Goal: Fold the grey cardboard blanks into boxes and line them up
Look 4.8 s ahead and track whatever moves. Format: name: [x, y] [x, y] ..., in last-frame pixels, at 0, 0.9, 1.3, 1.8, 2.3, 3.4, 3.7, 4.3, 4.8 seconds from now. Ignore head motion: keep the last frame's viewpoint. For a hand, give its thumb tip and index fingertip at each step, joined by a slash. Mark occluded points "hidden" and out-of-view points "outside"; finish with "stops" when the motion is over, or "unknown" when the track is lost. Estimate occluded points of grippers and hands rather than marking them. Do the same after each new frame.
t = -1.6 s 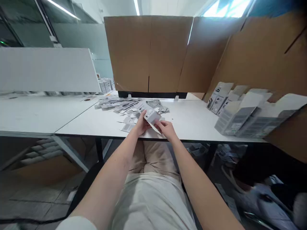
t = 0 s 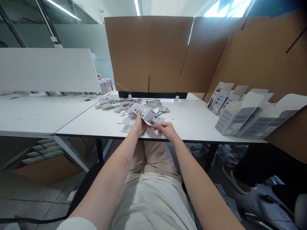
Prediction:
grey printed cardboard box: [147, 115] [146, 112] [143, 110] stops
right hand: [153, 124]/[155, 130] [159, 117]/[159, 123] [161, 118]/[160, 119] [159, 122]/[161, 117] [159, 119]/[160, 116] [156, 119]/[155, 127] [155, 120]/[156, 128] stops

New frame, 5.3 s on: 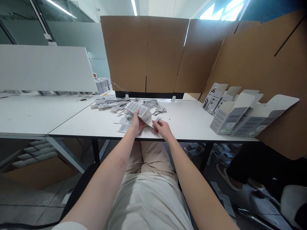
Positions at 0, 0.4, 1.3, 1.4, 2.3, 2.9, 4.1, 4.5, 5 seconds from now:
grey printed cardboard box: [140, 112] [140, 112] [142, 109] [143, 109] [143, 110] [143, 110] [147, 112] stops
left hand: [138, 110]/[145, 111] [138, 109]/[145, 111] [148, 112]/[148, 113] [148, 112]/[148, 113] [150, 113]/[149, 113] [150, 113]/[149, 113] [149, 112]/[151, 116] stops
right hand: [150, 121]/[153, 126] [150, 125]/[154, 112] [149, 123]/[156, 111] [149, 123]/[155, 111] [149, 122]/[157, 111] [150, 122]/[157, 110] [154, 117]/[155, 115] [154, 117]/[156, 118] [154, 118]/[156, 119]

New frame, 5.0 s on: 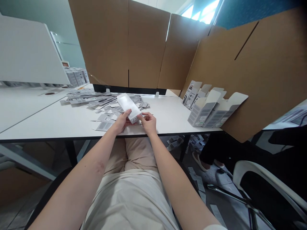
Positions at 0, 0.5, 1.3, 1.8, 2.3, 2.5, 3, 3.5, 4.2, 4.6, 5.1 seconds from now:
left hand: [132, 109]/[135, 113] [132, 109]/[134, 111] [131, 107]/[133, 110] [125, 104]/[133, 111] [121, 103]/[131, 110] [126, 104]/[133, 112] [130, 107]/[131, 109] stops
right hand: [137, 114]/[139, 115] [133, 118]/[140, 115] [131, 120]/[139, 113] [131, 119]/[137, 114] [130, 120]/[137, 115] [132, 118]/[139, 116] stops

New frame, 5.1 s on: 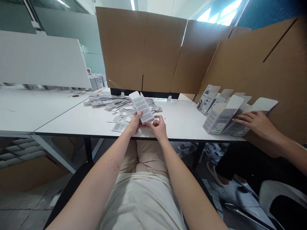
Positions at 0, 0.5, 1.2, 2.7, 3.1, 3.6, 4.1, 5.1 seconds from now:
grey printed cardboard box: [142, 109] [142, 105] [147, 106] [197, 116] [219, 114] [219, 115] [219, 115] [232, 117]
left hand: [143, 109]/[145, 112] [150, 121]/[143, 113] [149, 121]/[145, 110] [148, 114]/[146, 116] stops
right hand: [145, 121]/[153, 119] [148, 120]/[153, 117] [148, 121]/[153, 117] [186, 124]/[201, 121] [202, 127]/[221, 126] unknown

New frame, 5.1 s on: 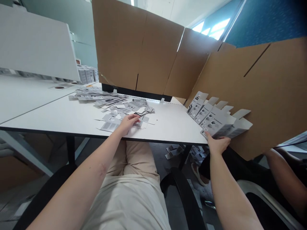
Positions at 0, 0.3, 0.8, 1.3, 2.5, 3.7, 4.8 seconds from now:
grey cardboard box blank with barcode label: hidden hidden hidden hidden [137, 110] [146, 101] [136, 100]
left hand: [142, 117]/[140, 118] [142, 117]/[140, 118] [139, 114]/[138, 117] [147, 124]/[140, 122] [131, 115]/[135, 110] [136, 104]/[139, 101] [128, 92]/[140, 103]
right hand: [206, 131]/[220, 135] [185, 121]/[189, 124] [140, 128]/[142, 123] [140, 130]/[145, 120] [147, 116]/[140, 111] [159, 100]/[161, 99] [144, 111]/[140, 103]

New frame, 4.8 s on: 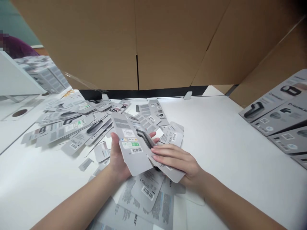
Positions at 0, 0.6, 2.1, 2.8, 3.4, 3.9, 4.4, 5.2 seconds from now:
grey cardboard box blank with barcode label: [141, 144] [140, 140] [134, 126] [142, 131] [142, 131] [146, 127] [138, 137] [147, 144]
left hand: [115, 129]/[151, 134] [121, 128]/[143, 128] [139, 129]/[130, 123] [139, 128]/[138, 125] [139, 127]/[137, 125] [138, 127]/[130, 120] unknown
right hand: [164, 168]/[153, 158] [164, 164]/[159, 158] [169, 153]/[170, 158] [164, 149]/[162, 149] [164, 150]/[162, 148] [166, 148]/[166, 140] [160, 180]/[155, 149] [160, 164]/[164, 166]

